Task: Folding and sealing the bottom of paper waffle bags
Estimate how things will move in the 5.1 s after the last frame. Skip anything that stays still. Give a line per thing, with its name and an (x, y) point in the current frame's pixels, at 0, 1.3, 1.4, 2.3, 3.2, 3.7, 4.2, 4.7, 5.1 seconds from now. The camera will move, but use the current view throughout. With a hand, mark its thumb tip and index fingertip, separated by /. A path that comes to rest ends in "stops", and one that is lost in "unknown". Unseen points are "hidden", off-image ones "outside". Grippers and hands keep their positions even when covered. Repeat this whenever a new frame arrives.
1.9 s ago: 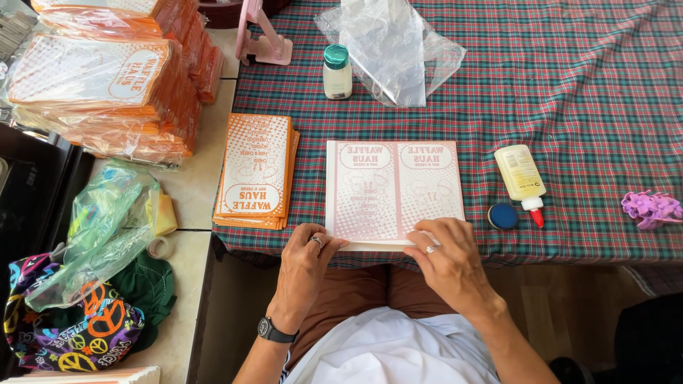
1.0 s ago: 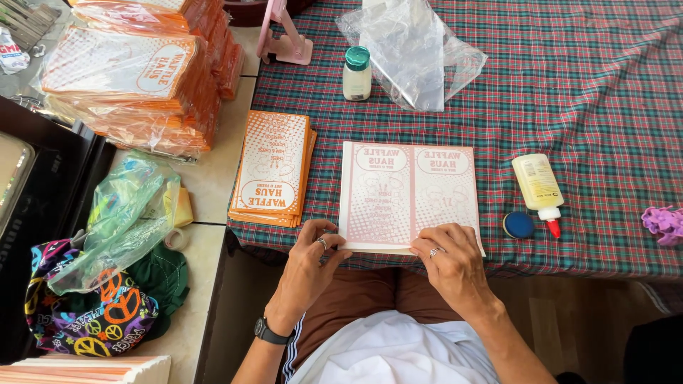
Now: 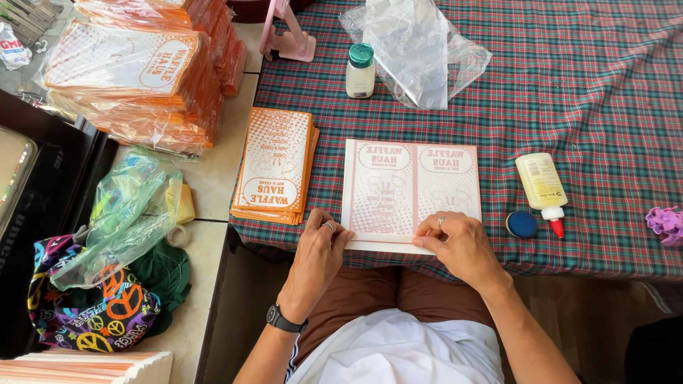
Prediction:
round blue lid: (521, 224) (521, 224) (521, 224) (521, 224) (521, 224) (521, 224) (521, 224) (521, 224) (495, 233)
left hand: (350, 231)/(343, 238) (343, 234)/(358, 243) (348, 236)/(361, 242) (364, 267)/(388, 240) (397, 287)/(418, 239) (396, 291)/(418, 241) (395, 292)/(422, 239) (393, 283)/(421, 240) (392, 284)/(420, 241)
right hand: (415, 239)/(418, 238) (418, 242)/(419, 236) (418, 243)/(420, 236) (417, 243)/(426, 238) (439, 239)/(440, 237) (456, 245)/(462, 244) (457, 242)/(464, 243) (464, 244)/(470, 235) (505, 231)/(503, 216)

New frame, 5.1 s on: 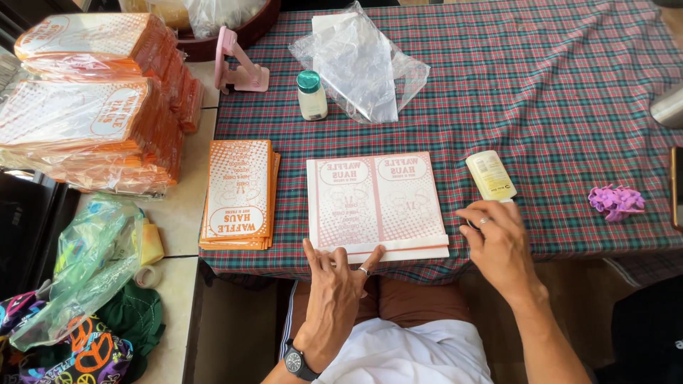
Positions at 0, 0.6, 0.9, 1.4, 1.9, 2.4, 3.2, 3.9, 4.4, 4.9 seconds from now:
round blue lid: (457, 229) (419, 248) (418, 250) (402, 252) (405, 250) (365, 248) (340, 248) (342, 249) (319, 246) (297, 244)
left hand: (368, 292)/(387, 246) (368, 289)/(386, 245) (352, 274)/(387, 245) (356, 275)/(384, 246) (358, 275)/(385, 247) (339, 278)/(346, 247) (362, 268)/(345, 246) (349, 264)/(345, 250) (286, 256)/(300, 245) (318, 261)/(314, 259)
right hand: (463, 226)/(459, 212) (409, 256)/(407, 240) (406, 258)/(405, 244) (391, 263)/(389, 247) (394, 264)/(392, 243) (357, 262)/(360, 238) (364, 265)/(362, 250) stops

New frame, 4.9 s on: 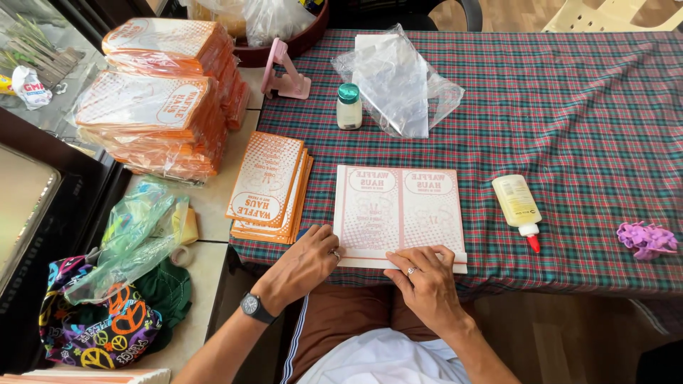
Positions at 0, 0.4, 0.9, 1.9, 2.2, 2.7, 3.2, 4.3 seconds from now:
printed paper waffle bag sheet: (399, 213) (398, 213) (406, 215) (394, 208) (386, 203) (392, 203) stops
round blue lid: (321, 242) (306, 239) stops
left hand: (339, 260)/(335, 259) (345, 252)/(339, 258) (344, 264)/(358, 244) (362, 259)/(369, 250) (375, 263)/(374, 278) (380, 261)/(385, 274) (421, 255)/(416, 251) (423, 252)/(414, 248)
right hand: (385, 270)/(387, 258) (370, 264)/(378, 248) (397, 257)/(395, 265) (432, 246)/(427, 244) (442, 256)/(441, 248) (441, 258)/(443, 258) (436, 253)/(440, 259) (443, 253)/(446, 254)

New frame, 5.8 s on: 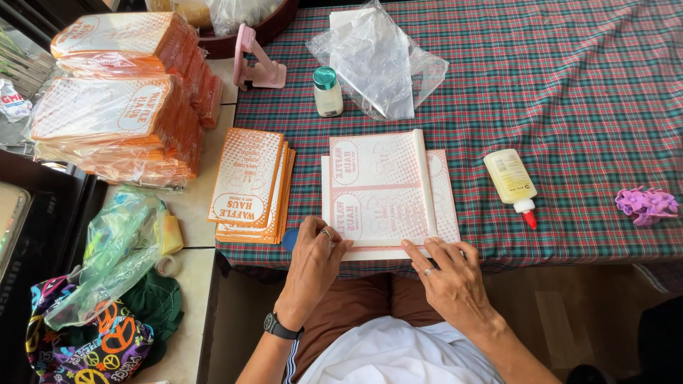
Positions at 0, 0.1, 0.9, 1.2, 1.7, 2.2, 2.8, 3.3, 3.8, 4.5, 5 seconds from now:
round blue lid: (290, 239) (290, 239) (290, 239) (290, 239) (290, 239) (290, 239) (290, 239) (315, 239) (320, 247) (309, 242) (306, 246)
left hand: (347, 241)/(333, 245) (347, 241)/(335, 242) (340, 240)/(325, 245) (320, 238)/(319, 243) (337, 264)/(348, 246) (361, 261)/(358, 245) (323, 248)/(342, 236) (323, 242)/(319, 224) (333, 254)/(333, 235) (325, 248)/(320, 231) (324, 250)/(320, 233)
right hand: (416, 260)/(405, 243) (418, 258)/(405, 243) (419, 254)/(402, 241) (424, 255)/(402, 242) (419, 264)/(405, 243) (423, 262)/(403, 247) (427, 262)/(404, 246) (428, 263)/(405, 247) (436, 262)/(405, 246) (455, 266)/(431, 235) (456, 263)/(426, 241)

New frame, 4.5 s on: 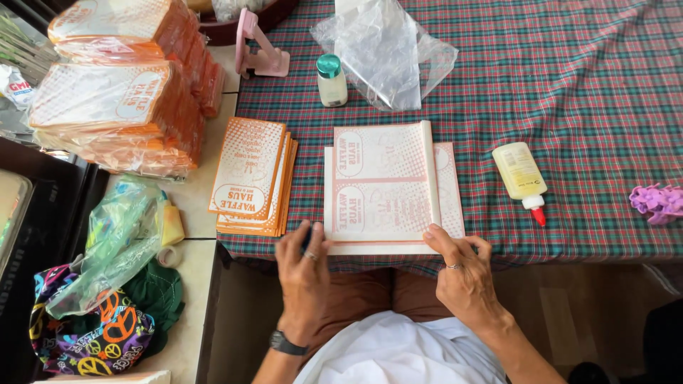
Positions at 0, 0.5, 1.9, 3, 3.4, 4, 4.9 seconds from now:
printed paper waffle bag sheet: (384, 182) (382, 183) (380, 183) (373, 195) (369, 197) (361, 233) (373, 273)
round blue lid: (307, 236) (306, 240) (410, 243) (429, 206) (442, 131) stops
left hand: (325, 242)/(319, 224) (324, 243)/(320, 227) (383, 262)/(372, 240) (412, 263)/(422, 249) (419, 257)/(421, 256) (397, 264)/(395, 258) (374, 249)/(366, 248)
right hand: (457, 262)/(433, 230) (458, 259)/(428, 236) (402, 253)/(412, 242) (416, 214)/(424, 203) (426, 140)/(436, 124) (417, 233)/(415, 223) (415, 305)/(417, 286)

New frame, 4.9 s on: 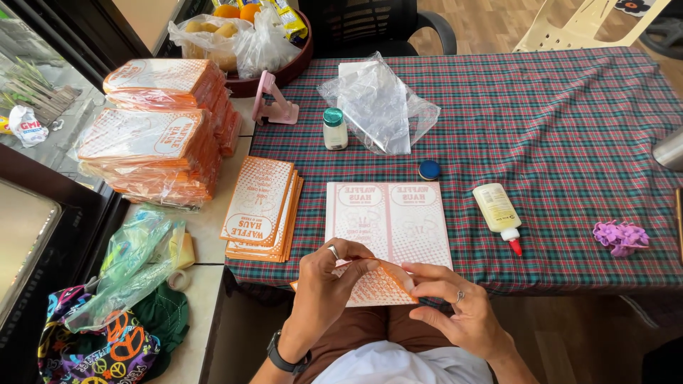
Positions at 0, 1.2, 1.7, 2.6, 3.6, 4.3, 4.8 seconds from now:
printed paper waffle bag sheet: (374, 284) (380, 301) (396, 243) (383, 224) stops
round blue lid: (429, 170) (429, 170) (429, 170) (429, 170) (429, 170) (415, 257) (407, 236)
left hand: (374, 262)/(368, 262) (378, 282)/(369, 281) (377, 247)/(379, 246) (365, 269)/(364, 270) (370, 266)/(369, 255) (368, 265)/(367, 258) (368, 265)/(361, 276)
right hand: (411, 314)/(412, 296) (425, 313)/(424, 291) (443, 247)/(441, 245) (424, 262)/(404, 263) (426, 200)/(424, 197) (407, 266)/(406, 251) (397, 243)/(403, 229)

